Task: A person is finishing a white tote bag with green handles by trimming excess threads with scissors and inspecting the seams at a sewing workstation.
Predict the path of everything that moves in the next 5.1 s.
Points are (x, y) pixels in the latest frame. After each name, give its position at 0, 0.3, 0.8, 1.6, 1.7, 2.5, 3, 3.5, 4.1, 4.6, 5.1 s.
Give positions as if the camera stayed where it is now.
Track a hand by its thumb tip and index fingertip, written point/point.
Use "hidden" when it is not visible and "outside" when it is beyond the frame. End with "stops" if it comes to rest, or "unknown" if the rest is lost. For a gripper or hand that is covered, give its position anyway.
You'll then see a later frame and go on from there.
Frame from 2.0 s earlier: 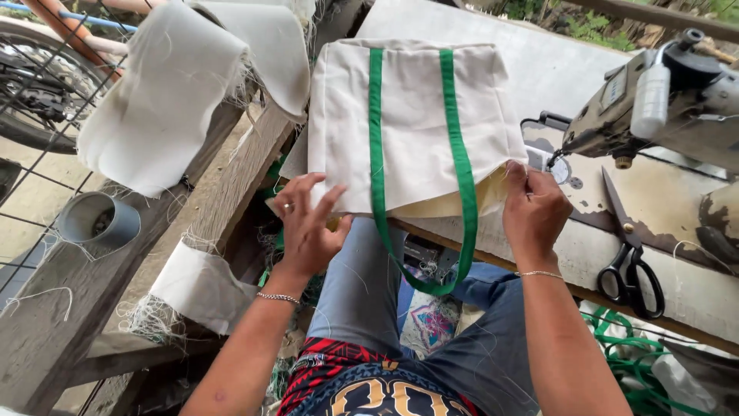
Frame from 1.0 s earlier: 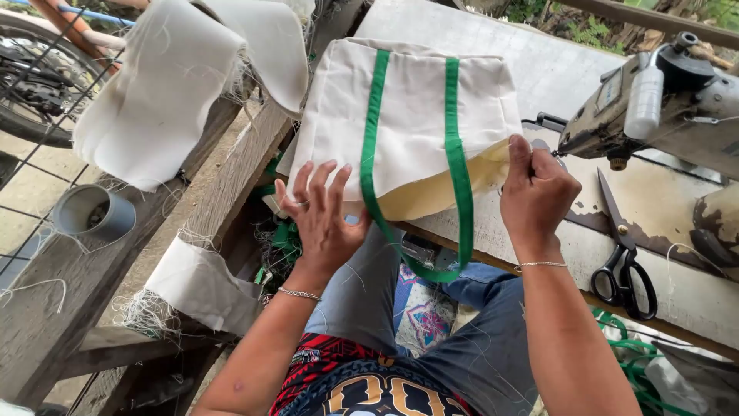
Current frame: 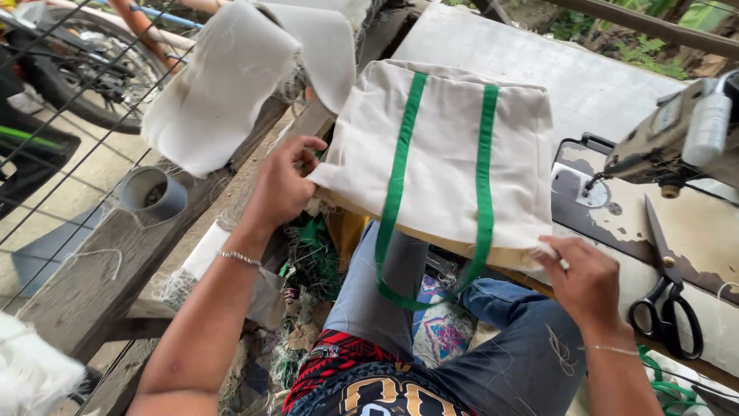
white tote bag with green handles: (439, 159) (444, 155) (442, 143) (465, 190) (465, 221) (481, 268) (491, 268) (508, 252) (492, 229) (469, 235) (475, 249)
left hand: (308, 182)/(318, 146) (328, 172)/(335, 145) (295, 158)/(313, 140) (229, 41)/(236, 70) (219, 49)/(238, 89) (301, 200)/(309, 190) (339, 195)/(324, 178) (366, 165)/(365, 155) (384, 121)/(387, 121) (400, 141)/(386, 132) (396, 160)/(403, 137)
right hand: (537, 246)/(548, 239) (542, 264)/(556, 231) (584, 228)/(583, 203) outside/(730, 178) outside/(734, 189) (684, 283)/(654, 286) (679, 297)/(656, 288) (705, 308)/(677, 302) (661, 298)/(634, 310) (602, 308)/(610, 308) (431, 171)/(437, 163)

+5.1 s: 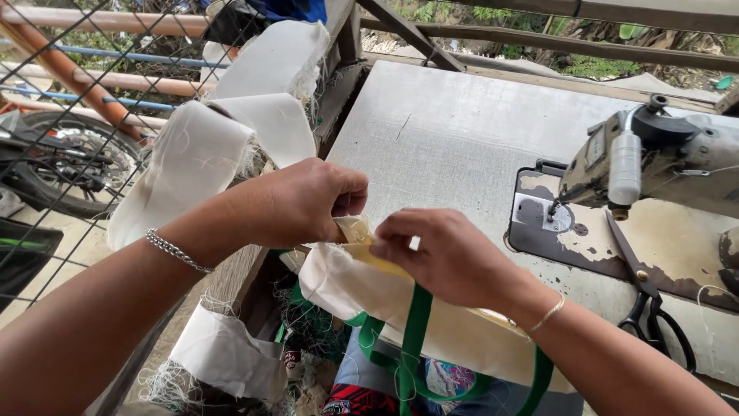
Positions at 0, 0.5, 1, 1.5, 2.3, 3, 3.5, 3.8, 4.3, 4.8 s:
white tote bag with green handles: (430, 321) (428, 298) (415, 303) (403, 303) (396, 319) (369, 291) (375, 240) (384, 217) (394, 214) (406, 228)
left hand: (341, 244)/(343, 221) (340, 306)/(377, 179) (331, 312)/(359, 244) (326, 309)/(334, 239) (311, 294)/(328, 251) (313, 224)/(274, 211) (470, 200)/(496, 161) (485, 245)/(497, 237) (487, 235)/(492, 225) (494, 231)/(482, 237)
right hand: (373, 252)/(380, 240) (394, 184)/(410, 201) (395, 158)/(410, 178) (393, 184)/(380, 180) (370, 229)/(379, 230) (271, 162)/(301, 168) (492, 244)/(493, 251) (505, 257)/(504, 259) (517, 261)/(514, 258) (545, 248)/(542, 246)

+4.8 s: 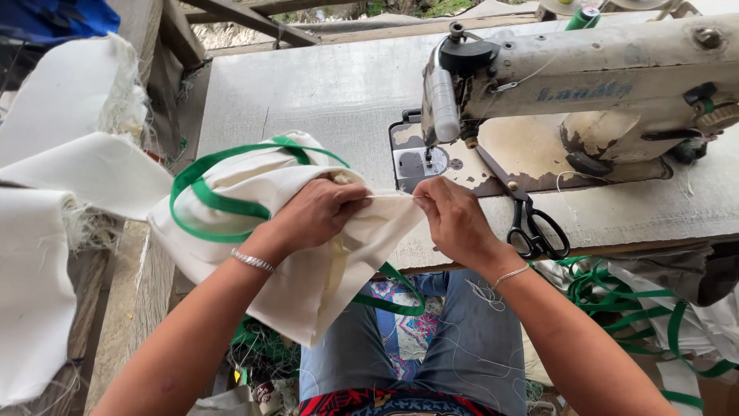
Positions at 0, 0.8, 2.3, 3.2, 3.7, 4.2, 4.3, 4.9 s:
white tote bag with green handles: (283, 231) (252, 274) (317, 218) (306, 255) (286, 251) (277, 135) (332, 155) (331, 164)
black-handled scissors: (518, 196) (518, 196) (518, 196) (518, 196) (518, 196) (518, 196) (518, 196) (515, 239)
left hand: (368, 201)/(361, 209) (311, 249)/(315, 244) (372, 196)/(354, 203) (371, 223)/(357, 216) (353, 206)/(355, 202) (361, 151)/(355, 154) (400, 168)/(387, 165) (414, 182)/(399, 179)
right hand: (418, 198)/(416, 197) (388, 231)/(380, 237) (415, 204)/(416, 208) (397, 209)/(405, 209) (377, 224)/(387, 222) (368, 200)/(373, 184) (401, 212)/(411, 187) (461, 177)/(461, 177)

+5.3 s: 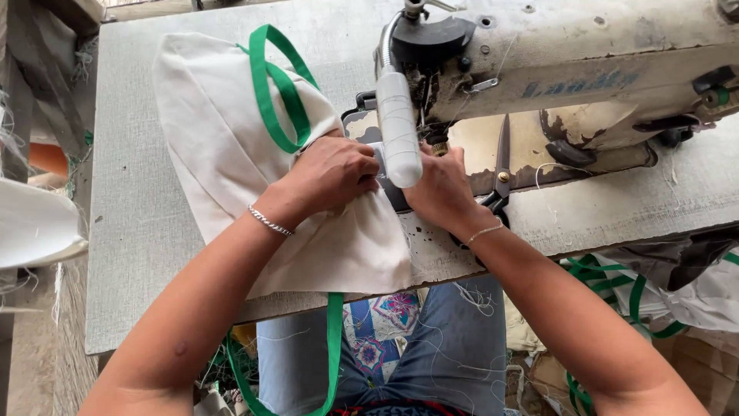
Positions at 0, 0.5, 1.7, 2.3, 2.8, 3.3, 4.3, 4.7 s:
white tote bag with green handles: (271, 173) (270, 173) (283, 191) (278, 167) (288, 129) (292, 145) (298, 154) (298, 151)
left hand: (377, 183)/(365, 182) (378, 181)/(367, 182) (372, 182)/(360, 176) (382, 139)/(377, 131) (383, 129)/(376, 114) (365, 150)/(357, 128) (411, 239)/(414, 230) (413, 236)/(418, 228)
right hand: (406, 172)/(407, 167) (422, 187)/(419, 178) (391, 211)/(391, 207) (393, 213)/(401, 181) (395, 203)/(413, 173) (391, 207)/(411, 174) (603, 155)/(639, 146) (536, 177)/(562, 160)

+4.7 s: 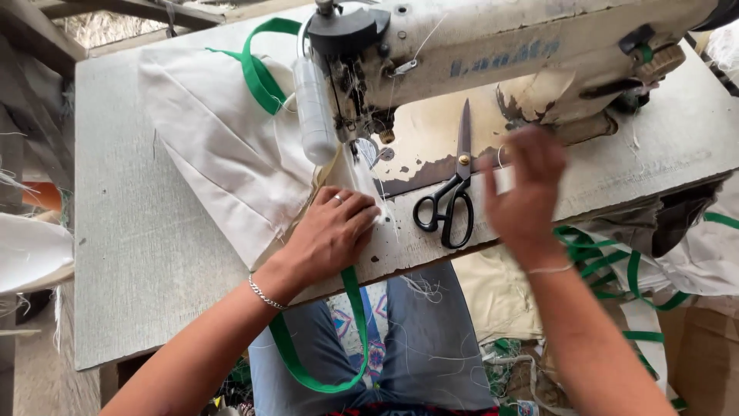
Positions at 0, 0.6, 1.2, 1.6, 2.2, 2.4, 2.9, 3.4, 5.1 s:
white sewing thread: hidden hidden hidden (359, 105) (350, 115) (345, 141) (354, 136) (342, 249) hidden
left hand: (373, 219)/(377, 212) (354, 98)/(338, 82) (340, 153)/(336, 155) (342, 91)/(348, 91) (327, 241)/(322, 247) (316, 238)/(314, 241) (321, 245)/(327, 229) outside unknown
right hand: (485, 150)/(505, 129) (409, 199)/(415, 184) (359, 123)/(382, 94) (365, 117)/(383, 88) (349, 129)/(349, 132) (338, 141)/(338, 161) (357, 153)/(363, 185) (396, 287)/(386, 275) unknown

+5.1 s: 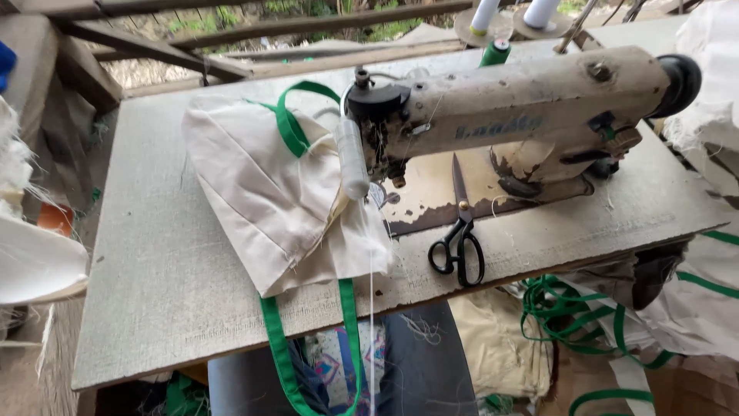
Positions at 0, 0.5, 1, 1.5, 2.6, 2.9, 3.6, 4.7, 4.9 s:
black-handled scissors: (464, 217) (464, 217) (464, 217) (467, 202) (486, 198) stops
white sewing thread: hidden hidden (389, 281) (391, 228) (390, 224) (392, 227) (390, 228) (385, 233) (386, 233)

